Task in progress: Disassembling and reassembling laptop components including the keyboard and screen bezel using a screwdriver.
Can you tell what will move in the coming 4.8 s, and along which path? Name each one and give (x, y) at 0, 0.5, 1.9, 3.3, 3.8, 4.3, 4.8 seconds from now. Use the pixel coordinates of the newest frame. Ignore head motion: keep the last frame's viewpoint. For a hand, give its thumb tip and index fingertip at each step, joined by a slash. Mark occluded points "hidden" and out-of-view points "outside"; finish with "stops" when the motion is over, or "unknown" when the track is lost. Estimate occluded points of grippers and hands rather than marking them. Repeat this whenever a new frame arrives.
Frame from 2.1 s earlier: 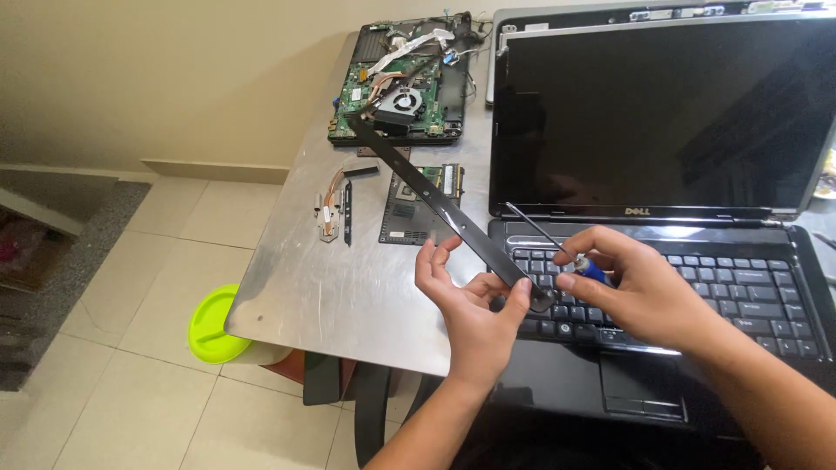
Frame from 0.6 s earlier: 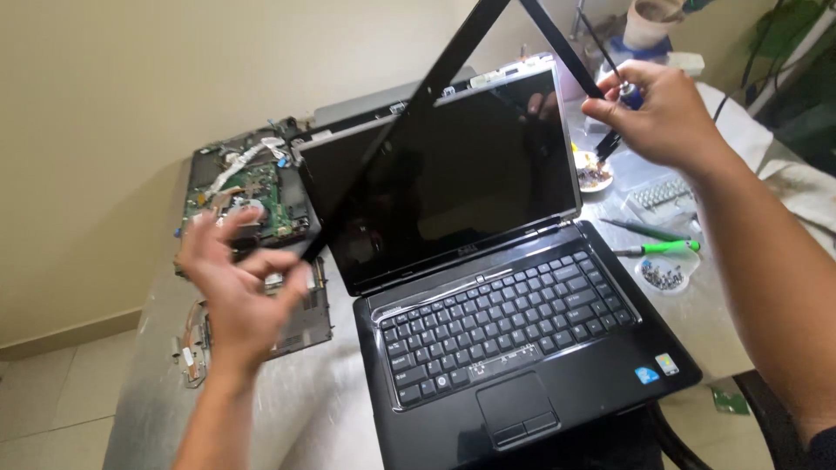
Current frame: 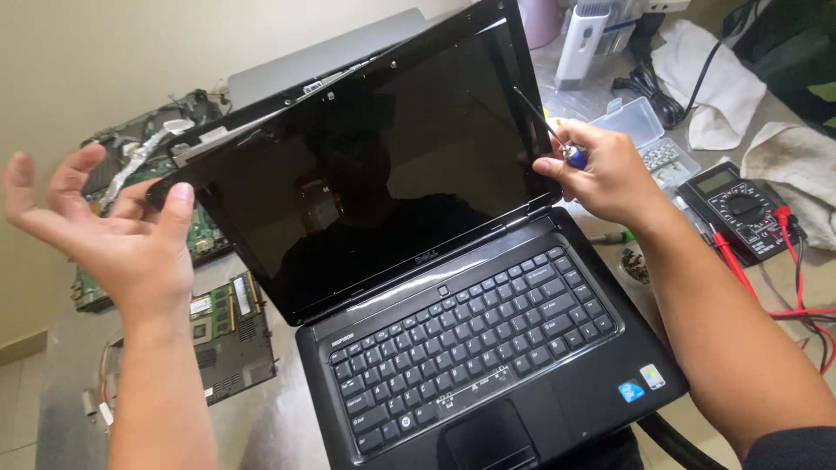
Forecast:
black laptop screen bezel: (333, 95) (334, 88) (358, 83) (356, 74) (344, 79) stops
blue-handled screwdriver: (570, 153) (563, 180) (572, 171) (567, 176) (576, 176) (564, 187) (560, 194)
left hand: (174, 188)/(34, 160) (173, 181)/(155, 180) (172, 197)/(132, 178) (166, 169)/(103, 148) (159, 176)/(113, 152) (140, 165)/(123, 158) (137, 170)/(129, 172)
right hand: (535, 165)/(559, 166) (542, 209)/(559, 167) (558, 195)/(574, 173) (549, 202)/(570, 179) (551, 208)/(555, 183) (544, 221)/(559, 183) (539, 221)/(563, 183)

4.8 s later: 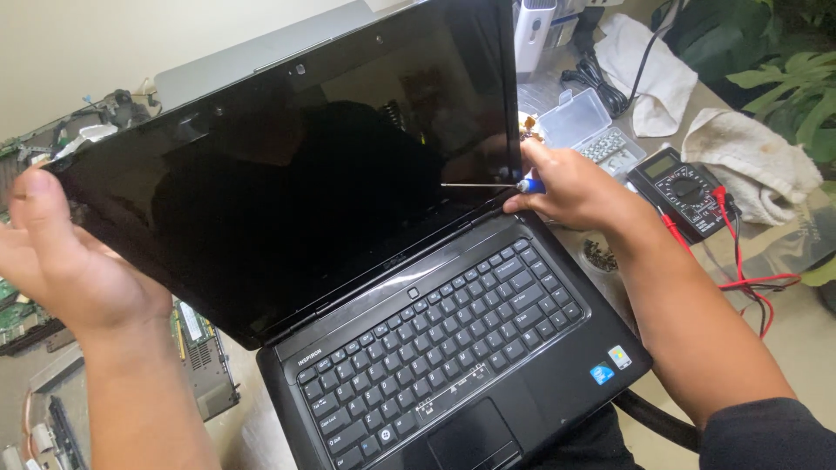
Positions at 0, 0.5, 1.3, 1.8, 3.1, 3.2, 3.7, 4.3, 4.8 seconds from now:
black laptop screen bezel: (299, 70) (296, 70) (295, 67) (309, 59) (286, 76) (284, 77) (268, 76) (293, 64) (350, 39)
blue-handled screwdriver: (525, 185) (527, 183) (548, 125) outside (388, 23) (352, 41) (352, 51) (361, 37) outside
left hand: (46, 184)/(35, 187) (50, 176)/(60, 172) (79, 187)/(5, 165) (89, 175)/(24, 162) (57, 183)/outside (52, 188)/outside (24, 189)/outside (242, 69)/outside (319, 40)/outside
right hand: (506, 213)/(527, 174) (505, 209)/(509, 161) (518, 131)/(516, 114) outside/(515, 25) (332, 38)/outside (304, 54)/(329, 29) (300, 63)/(357, 41) (329, 57)/(347, 36) outside

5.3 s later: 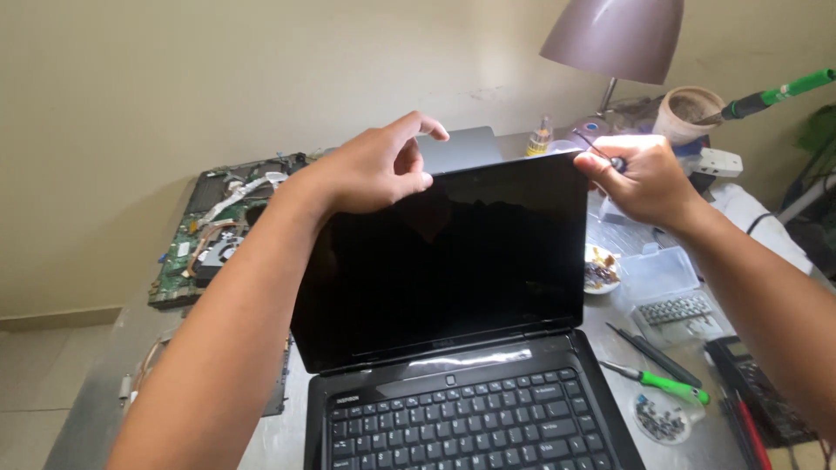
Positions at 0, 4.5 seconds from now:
black laptop screen bezel: (451, 179) (440, 340)
blue-handled screwdriver: (614, 162) (583, 299)
left hand: (425, 180)/(443, 144) (292, 334)/(246, 290)
right hand: (578, 158)/(593, 186) (553, 315)/(573, 274)

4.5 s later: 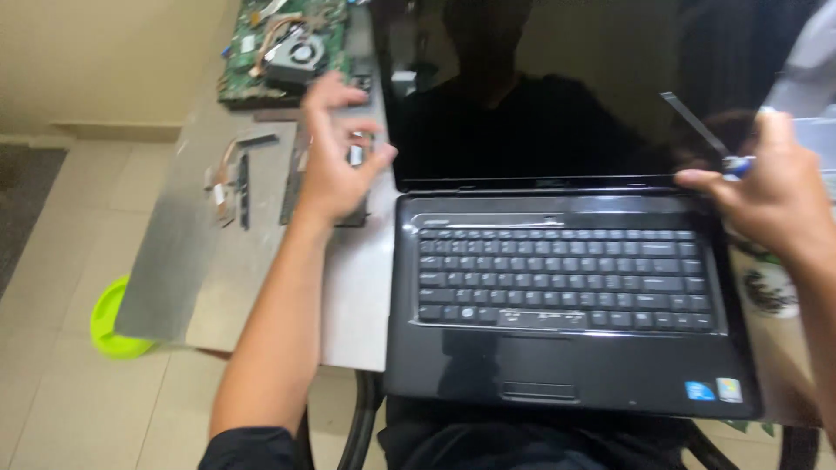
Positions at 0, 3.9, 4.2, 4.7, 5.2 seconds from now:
blue-handled screwdriver: (734, 164) hidden outside outside outside
left hand: (389, 146)/(343, 79) (341, 145)/(333, 118) (372, 238)/(362, 210) (385, 245)/(377, 223) (493, 270)/(488, 233)

